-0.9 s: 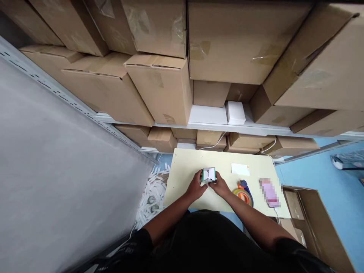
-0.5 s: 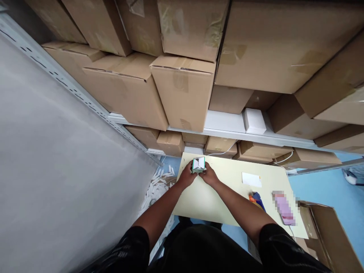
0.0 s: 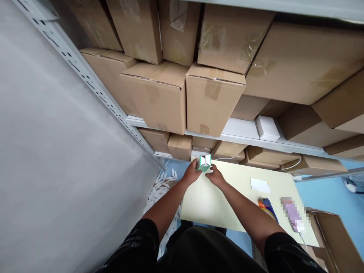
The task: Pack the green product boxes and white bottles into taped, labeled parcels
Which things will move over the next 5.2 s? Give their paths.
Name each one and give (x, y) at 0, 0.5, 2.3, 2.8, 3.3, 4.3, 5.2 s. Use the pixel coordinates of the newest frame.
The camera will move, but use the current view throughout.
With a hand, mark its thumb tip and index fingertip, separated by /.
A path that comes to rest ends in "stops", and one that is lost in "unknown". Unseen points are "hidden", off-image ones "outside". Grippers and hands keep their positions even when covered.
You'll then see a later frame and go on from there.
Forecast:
left hand: (202, 171)/(199, 159) (199, 200)/(195, 195) unknown
right hand: (206, 175)/(210, 165) (232, 196)/(231, 189) unknown

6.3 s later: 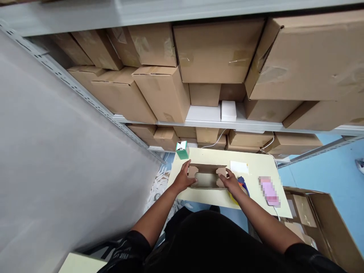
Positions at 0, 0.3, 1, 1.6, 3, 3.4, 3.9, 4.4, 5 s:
small brown shipping carton: (207, 177) (203, 177) (204, 178) (206, 177) (209, 174) (208, 175) (200, 181) (200, 181) (205, 182)
blue and orange tape dispenser: (242, 187) (242, 187) (242, 187) (242, 187) (239, 189) (247, 184) (214, 171) stops
left hand: (197, 179)/(192, 160) (190, 178)/(191, 164) (193, 182)/(193, 167) (194, 183)/(195, 169) (202, 175)/(202, 175) (204, 177)/(209, 177) (199, 167)/(199, 171) (199, 168)/(200, 168) (185, 173)/(186, 172)
right hand: (220, 174)/(223, 169) (219, 173)/(221, 169) (230, 174)/(223, 172) (227, 173)/(224, 172) (241, 194)/(245, 193) (248, 185)/(253, 176) (220, 176)/(216, 162) (220, 176)/(213, 163) (221, 178)/(212, 165)

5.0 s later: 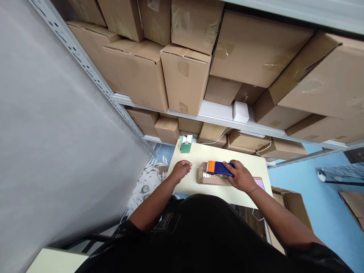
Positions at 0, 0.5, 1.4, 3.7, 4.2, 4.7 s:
small brown shipping carton: (213, 177) (215, 180) (219, 178) (213, 173) (215, 170) (215, 176)
blue and orange tape dispenser: (220, 169) (221, 171) (224, 169) (245, 189) stops
left hand: (192, 168)/(192, 167) (201, 173)/(203, 174) (210, 185)/(212, 161) (197, 170)/(196, 170) unknown
right hand: (228, 175)/(222, 162) (231, 177)/(224, 164) (230, 175)/(224, 162) (229, 175)/(226, 180) (235, 176)/(229, 174) unknown

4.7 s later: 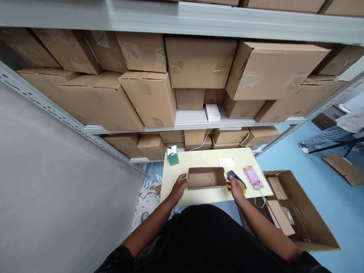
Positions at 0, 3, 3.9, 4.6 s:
small brown shipping carton: (207, 178) outside hidden hidden

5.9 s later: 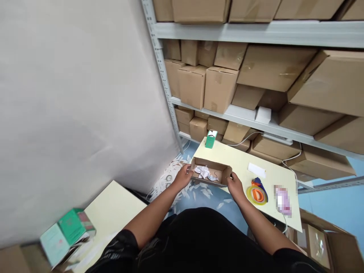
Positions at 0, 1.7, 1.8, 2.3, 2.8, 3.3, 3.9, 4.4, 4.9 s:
green product box: (210, 140) (225, 149) (225, 154) (219, 157) (221, 161) (206, 169) (107, 251) (96, 256) (85, 261)
small brown shipping carton: (210, 173) (225, 152) (225, 152) (220, 152) (222, 157) (207, 165) (90, 258) (74, 267) outside
crumpled paper wad: (205, 174) hidden hidden (214, 150) (215, 154) (194, 166) (88, 257) (77, 264) (67, 270)
left hand: (193, 170)/(194, 166) (216, 141)/(212, 135) (216, 148)/(214, 144) (207, 154)/(207, 147) (208, 156)/(205, 155) (194, 178)/(192, 173) outside outside outside
right hand: (227, 176)/(225, 173) (242, 153)/(238, 157) (237, 157)/(238, 164) (236, 166)/(239, 169) (238, 162)/(236, 165) (221, 162)/(220, 160) (131, 227)/(134, 212) unknown

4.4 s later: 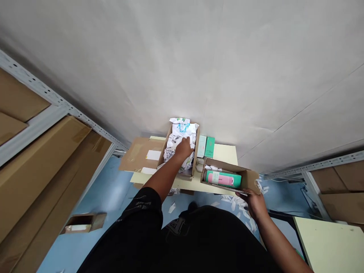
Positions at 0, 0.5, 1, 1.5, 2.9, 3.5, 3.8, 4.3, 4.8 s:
green product box: (231, 183) (223, 175) (220, 175) (240, 184) outside outside outside hidden hidden
small brown shipping carton: (239, 181) (227, 172) (224, 172) (251, 182) outside outside outside outside outside
crumpled paper wad: (220, 171) (212, 166) (210, 165) hidden hidden hidden hidden hidden hidden
white padding wad: (187, 149) (182, 148) (195, 153) (234, 178) outside outside outside hidden hidden
left hand: (193, 149)/(189, 138) (184, 144)/(183, 141) (190, 154)/(194, 149) (228, 173)/(239, 167) outside outside outside outside outside

